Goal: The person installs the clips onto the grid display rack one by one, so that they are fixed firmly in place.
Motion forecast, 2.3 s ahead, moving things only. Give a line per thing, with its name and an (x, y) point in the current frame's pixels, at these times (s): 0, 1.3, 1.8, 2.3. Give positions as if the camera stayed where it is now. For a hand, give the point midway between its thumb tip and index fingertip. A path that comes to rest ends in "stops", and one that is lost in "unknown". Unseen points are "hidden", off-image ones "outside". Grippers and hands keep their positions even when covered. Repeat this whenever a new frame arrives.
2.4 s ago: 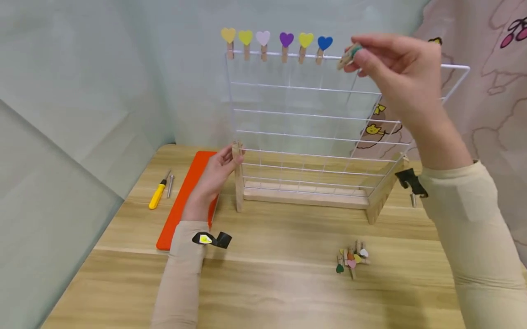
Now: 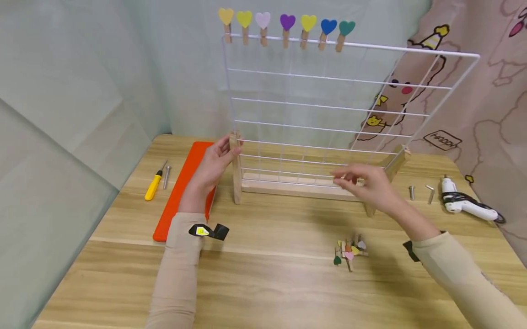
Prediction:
pale lilac heart clip: (361, 244) (364, 246) (368, 218) (379, 116)
right hand: (327, 179) (355, 247) (356, 222) (368, 120)

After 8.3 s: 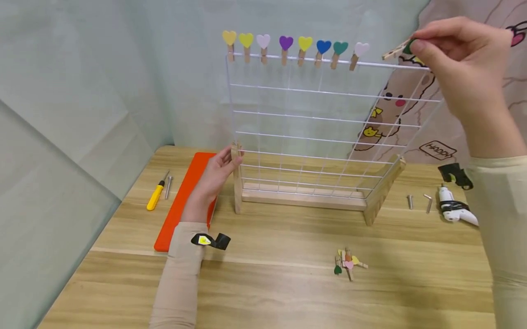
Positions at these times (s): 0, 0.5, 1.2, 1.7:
dark green heart clip: (401, 49) (386, 52) (373, 57) (373, 56)
right hand: (410, 41) (391, 41) (373, 46) (371, 48)

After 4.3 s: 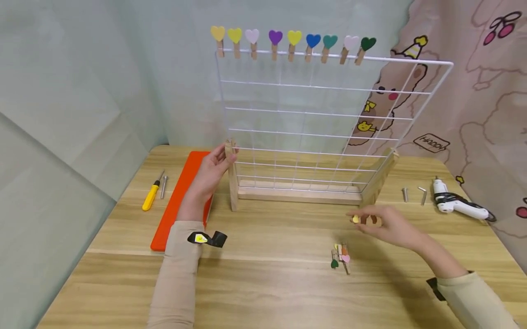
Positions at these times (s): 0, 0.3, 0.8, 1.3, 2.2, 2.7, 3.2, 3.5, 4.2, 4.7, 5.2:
golden yellow heart clip: (356, 219) (364, 170) (401, 49) (391, 49) (382, 49) stops
orange heart clip: (345, 250) (345, 250) (345, 250) (345, 250) (345, 250) (345, 250) (345, 250) (345, 251) (347, 250) (346, 219) (384, 124)
right hand: (345, 221) (355, 173) (393, 46) (387, 43) (382, 39) (371, 106) (329, 231) (336, 249) (338, 252) (337, 221) (373, 125)

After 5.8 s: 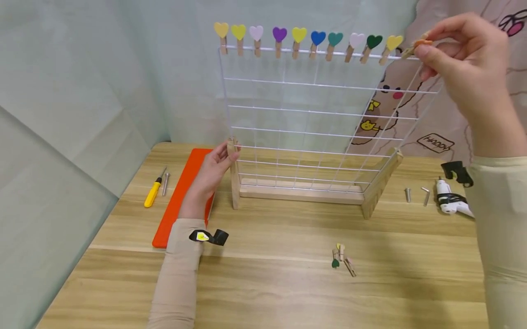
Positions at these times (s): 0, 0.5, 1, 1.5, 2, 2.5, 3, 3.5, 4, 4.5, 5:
orange heart clip: (415, 48) (407, 50) stops
yellow heart clip: (341, 250) (341, 250) (341, 250) (341, 250) (341, 250) (341, 250) (341, 250) (341, 252) (342, 248) (347, 203) (405, 105)
right hand: (416, 40) (402, 46) (403, 42) (404, 43) (421, 45) (347, 202) (333, 249) (331, 247) (332, 248) (335, 207) (396, 107)

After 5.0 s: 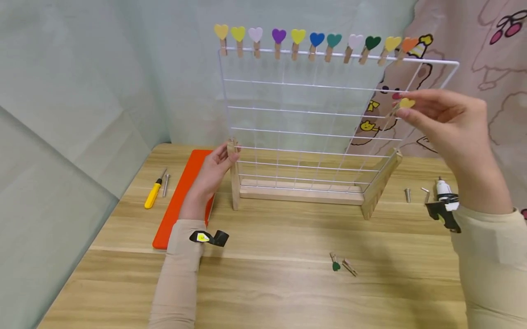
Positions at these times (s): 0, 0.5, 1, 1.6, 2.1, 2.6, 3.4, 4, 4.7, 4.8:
yellow heart clip: (403, 105) (435, 47) (437, 45) (427, 48) stops
pink heart clip: (349, 268) (349, 268) (349, 268) (349, 268) (349, 268) (349, 268) (350, 266) (349, 262) (362, 236) (369, 217)
right hand: (395, 108) (433, 44) (435, 35) (422, 43) (428, 42) (352, 164) (336, 258) (336, 264) (351, 234) (359, 216)

